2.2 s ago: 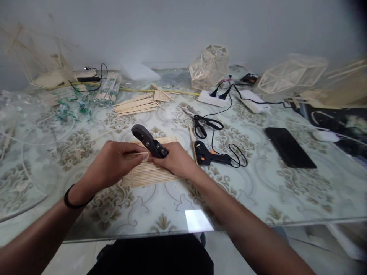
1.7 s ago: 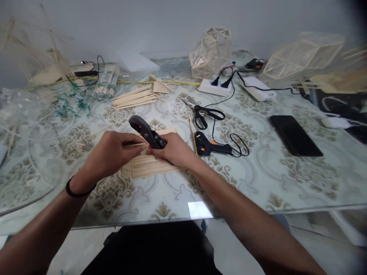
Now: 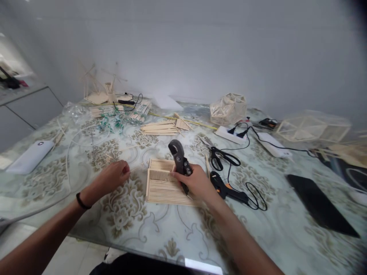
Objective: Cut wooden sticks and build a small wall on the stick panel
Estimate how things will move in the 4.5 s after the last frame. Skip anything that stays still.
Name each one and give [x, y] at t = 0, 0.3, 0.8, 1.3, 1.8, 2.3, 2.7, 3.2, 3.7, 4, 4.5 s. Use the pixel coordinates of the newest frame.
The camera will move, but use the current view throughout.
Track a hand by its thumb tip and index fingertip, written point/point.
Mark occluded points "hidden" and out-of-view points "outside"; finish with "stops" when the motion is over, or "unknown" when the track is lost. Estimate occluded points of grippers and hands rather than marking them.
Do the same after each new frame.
black hand cutter: [181, 163] [192, 141] [207, 141] [176, 159] [173, 162] [175, 163] [180, 166] [212, 169] [195, 177] [193, 177] [209, 155]
short wooden stick: [166, 173] [175, 155] [179, 153] stops
short wooden stick: hidden hidden [185, 160] [162, 169] [162, 169] [163, 169] [164, 169] [189, 164] [190, 176] [189, 176] [175, 169]
left hand: [128, 172]/[126, 174] [135, 153]/[134, 150] [179, 161]/[180, 161] unknown
right hand: [171, 172]/[173, 173] [180, 150]/[181, 148] [186, 154]/[188, 157] [171, 173]/[174, 173] [171, 174]/[172, 174] [172, 175]/[172, 175] [178, 173]/[178, 173] [222, 173]/[210, 158] [207, 178]/[196, 165] [205, 178]/[198, 171] [190, 165]/[193, 167]

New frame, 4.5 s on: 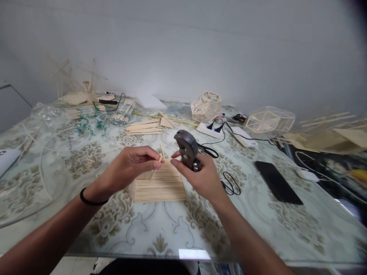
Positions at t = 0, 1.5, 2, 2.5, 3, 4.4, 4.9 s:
black hand cutter: [189, 150] [156, 161] [155, 161] [156, 161] [193, 157] [260, 193] [253, 194]
short wooden stick: [157, 167] [145, 168] [146, 168] [146, 168] [147, 166] [142, 161] [143, 162]
left hand: [163, 165]/[161, 166] [153, 171]/[156, 171] [152, 171]/[155, 172] [152, 171]/[154, 171] [153, 169]/[153, 170] [149, 163]/[148, 165] [146, 164]/[147, 167]
right hand: [172, 161]/[175, 164] [155, 176]/[157, 178] [155, 176]/[159, 179] [158, 176]/[160, 176] [182, 164]/[186, 171] [251, 196]/[263, 189] [244, 195]/[253, 186]

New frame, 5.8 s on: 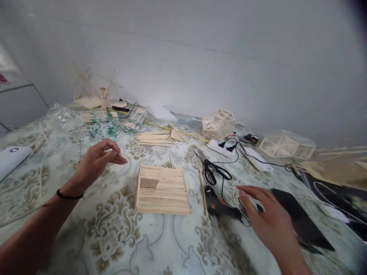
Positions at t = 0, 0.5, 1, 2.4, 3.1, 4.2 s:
short wooden stick: [150, 178] [150, 178] [150, 178] [158, 142] [187, 137] [182, 136]
left hand: [119, 150]/[117, 152] [126, 168]/[129, 165] [112, 157]/[114, 160] [131, 151]/[130, 153] [188, 146]/[187, 151] [189, 146]/[183, 153]
right hand: [241, 192]/[237, 190] [163, 159]/[161, 160] [167, 166]/[164, 168] [167, 142]/[163, 144] [183, 133]/[182, 137] [182, 138]/[180, 116]

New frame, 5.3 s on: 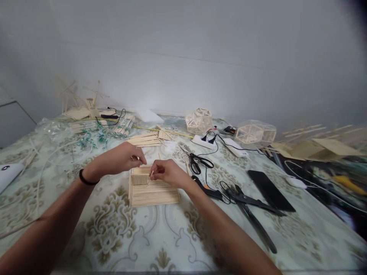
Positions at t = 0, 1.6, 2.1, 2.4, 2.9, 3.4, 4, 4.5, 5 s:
short wooden stick: [151, 173] hidden hidden hidden hidden hidden [163, 155] [160, 156] [160, 160]
left hand: [142, 162]/[144, 167] [144, 173]/[144, 178] [144, 175]/[142, 178] [143, 175]/[144, 179] [145, 175]/[145, 178] [137, 160]/[139, 165] [143, 155]/[145, 149] [152, 160]/[153, 160] [143, 164]/[139, 166]
right hand: [152, 179]/[152, 175] [151, 181]/[151, 181] [150, 180]/[151, 182] [149, 182]/[151, 183] [149, 183]/[150, 183] [147, 183]/[152, 183] [161, 158]/[162, 160] [158, 156]/[157, 157] [156, 162]/[159, 166]

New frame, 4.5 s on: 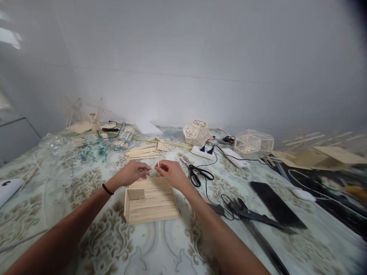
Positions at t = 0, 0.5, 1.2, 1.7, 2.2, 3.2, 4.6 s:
short wooden stick: [158, 168] [158, 173] [158, 169] [163, 166] [171, 170] [182, 149] [157, 158]
long wooden stick: hidden hidden hidden hidden hidden [140, 153] [172, 138]
left hand: [150, 173]/[151, 173] [141, 177]/[137, 179] [128, 201]/[141, 205] outside/[142, 262] unknown
right hand: [156, 168]/[155, 170] [154, 175]/[157, 179] [162, 170]/[162, 172] [162, 171]/[165, 166] [170, 172]/[172, 168] [178, 148]/[183, 154] [156, 155]/[160, 154]

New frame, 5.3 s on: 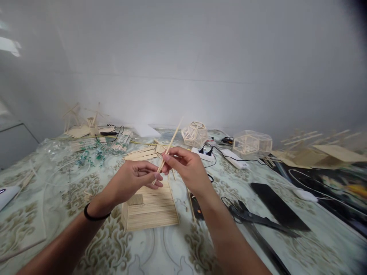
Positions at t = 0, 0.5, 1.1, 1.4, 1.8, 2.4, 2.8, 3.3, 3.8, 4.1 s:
black hand cutter: [251, 219] [251, 219] [251, 219] [260, 228] [277, 208] [165, 157] [166, 157] [166, 158] [170, 155] [170, 156]
short wooden stick: [158, 175] [158, 177] [154, 178] [148, 177] [142, 175] [133, 173] [138, 171] hidden hidden hidden
long wooden stick: [170, 147] [167, 146] [164, 149] [159, 150] [159, 150] [174, 138] [178, 141] [177, 140] [175, 140] [173, 141]
left hand: [162, 174]/[162, 175] [164, 176]/[165, 178] [160, 173]/[161, 177] [155, 172]/[157, 177] [153, 169]/[156, 174] [145, 162]/[150, 167] [145, 160]/[149, 163] [145, 163]/[149, 161] [141, 167]/[140, 171] [130, 172]/[135, 173]
right hand: [162, 156]/[163, 158] [159, 161]/[163, 163] [238, 205]/[242, 192] [264, 239]/[262, 219] [263, 203]/[267, 197] [172, 167]/[170, 148] [174, 167]/[174, 150] [174, 166]/[174, 161] [171, 159]/[174, 161] [169, 161]/[172, 165]

